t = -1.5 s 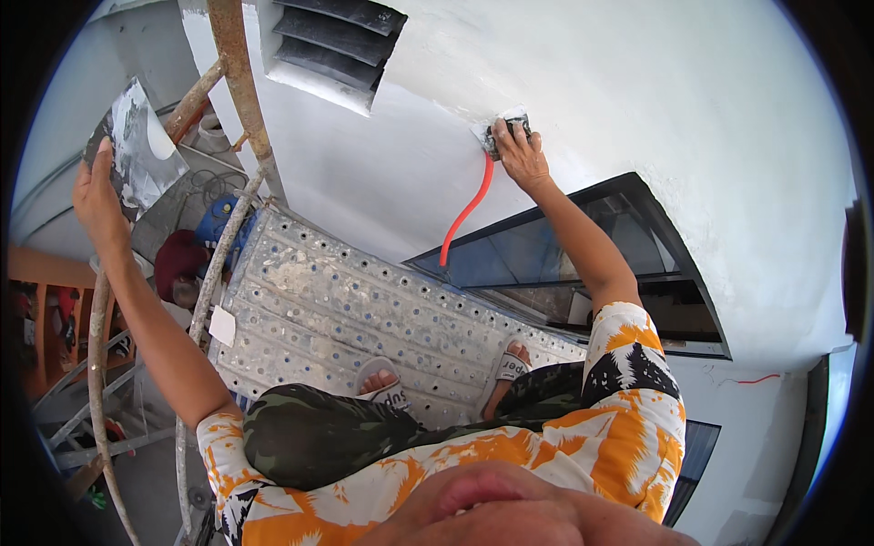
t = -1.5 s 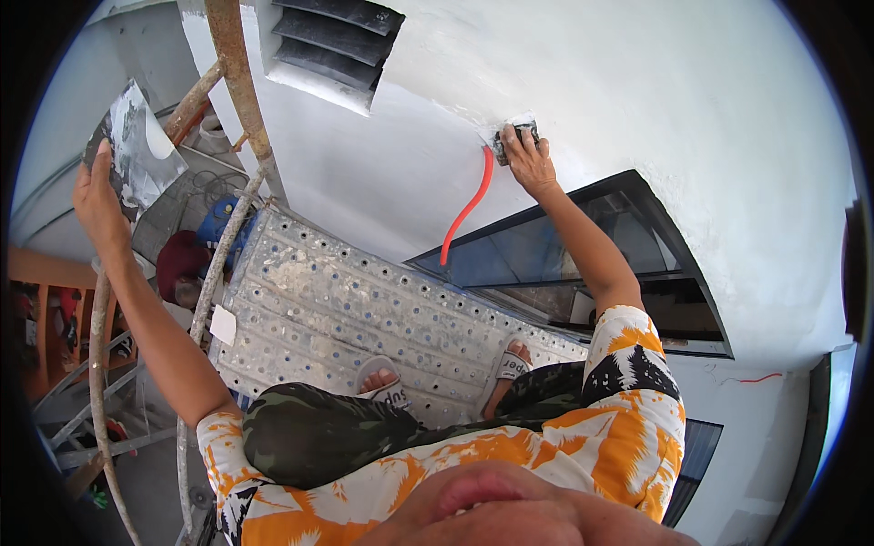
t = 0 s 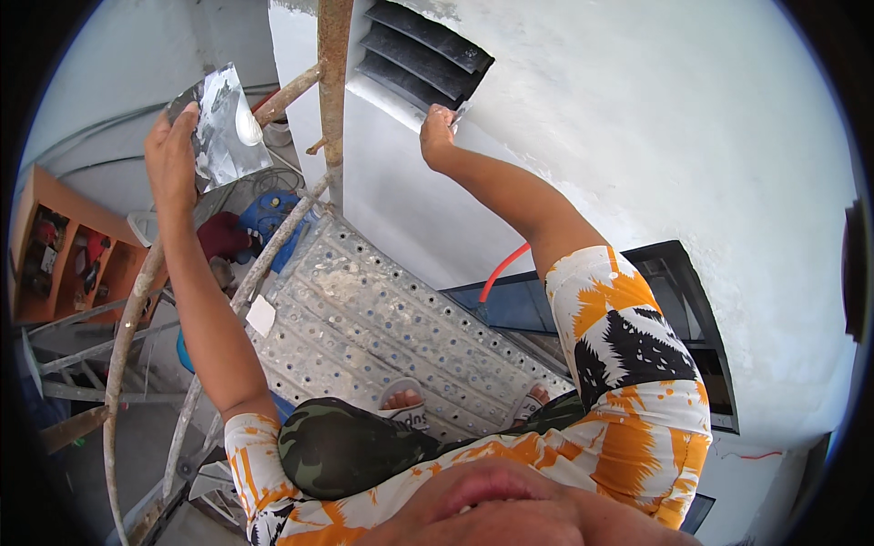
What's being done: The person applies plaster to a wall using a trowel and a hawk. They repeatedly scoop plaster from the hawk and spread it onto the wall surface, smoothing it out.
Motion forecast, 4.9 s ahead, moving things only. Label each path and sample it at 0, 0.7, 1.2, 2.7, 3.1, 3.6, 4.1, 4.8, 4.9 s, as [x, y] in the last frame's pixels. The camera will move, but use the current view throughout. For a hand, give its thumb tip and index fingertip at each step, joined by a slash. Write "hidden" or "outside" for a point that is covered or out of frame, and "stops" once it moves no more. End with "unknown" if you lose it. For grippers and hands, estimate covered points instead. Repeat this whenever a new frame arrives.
wide shiny metal plate (hawk) with plaster: [221, 128] [221, 128] [221, 125] [635, 241] [619, 248] [602, 252] [618, 266] [623, 348] [634, 373]
small metal scraper trowel with dark grip: [455, 119] [508, 78] [465, 174] [633, 467] [627, 475] [621, 474] [627, 466] [650, 473] [663, 460]
left hand: [190, 106]/[197, 112] [192, 104]/[199, 109] [192, 104]/[195, 113] [663, 222]/[652, 213] [642, 230]/[630, 224] [627, 231]/[616, 224] [642, 245]/[632, 239] [636, 330]/[633, 330] [645, 353]/[643, 355]
right hand: [453, 127]/[451, 121] [511, 105]/[491, 85] [467, 193]/[461, 179] [628, 465]/[631, 461] [625, 473]/[623, 471] [614, 473]/[612, 473] [625, 466]/[624, 463] [649, 477]/[651, 475] [661, 470]/[664, 464]

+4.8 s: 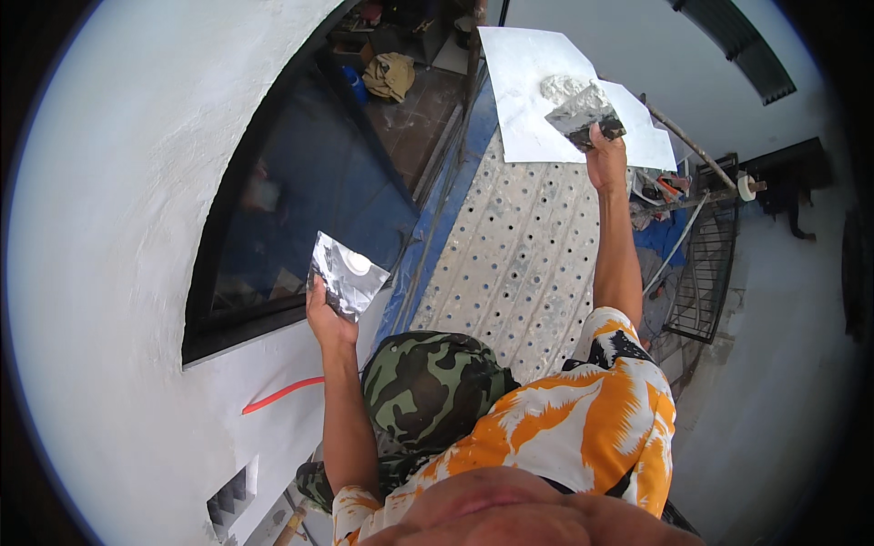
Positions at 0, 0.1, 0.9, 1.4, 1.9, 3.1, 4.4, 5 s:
wide shiny metal plate (hawk) with plaster: [347, 277] [381, 243] [269, 419] [247, 433] [227, 536] [243, 528] outside outside
small metal scraper trowel with dark grip: [584, 117] [557, 126] [244, 381] [245, 428] [155, 478] [272, 503] [219, 345] [235, 344]
left hand: [315, 277]/[321, 262] [343, 243]/[351, 228] [244, 435]/[242, 417] [239, 451]/[231, 436] outside/[216, 544] [237, 541]/[233, 532] outside outside
right hand: [592, 125]/[590, 111] [577, 139]/[567, 119] [263, 377]/[236, 386] [259, 420]/[243, 442] [166, 485]/[163, 473] [268, 490]/[264, 503] [235, 361]/[218, 344] [236, 366]/[231, 342]

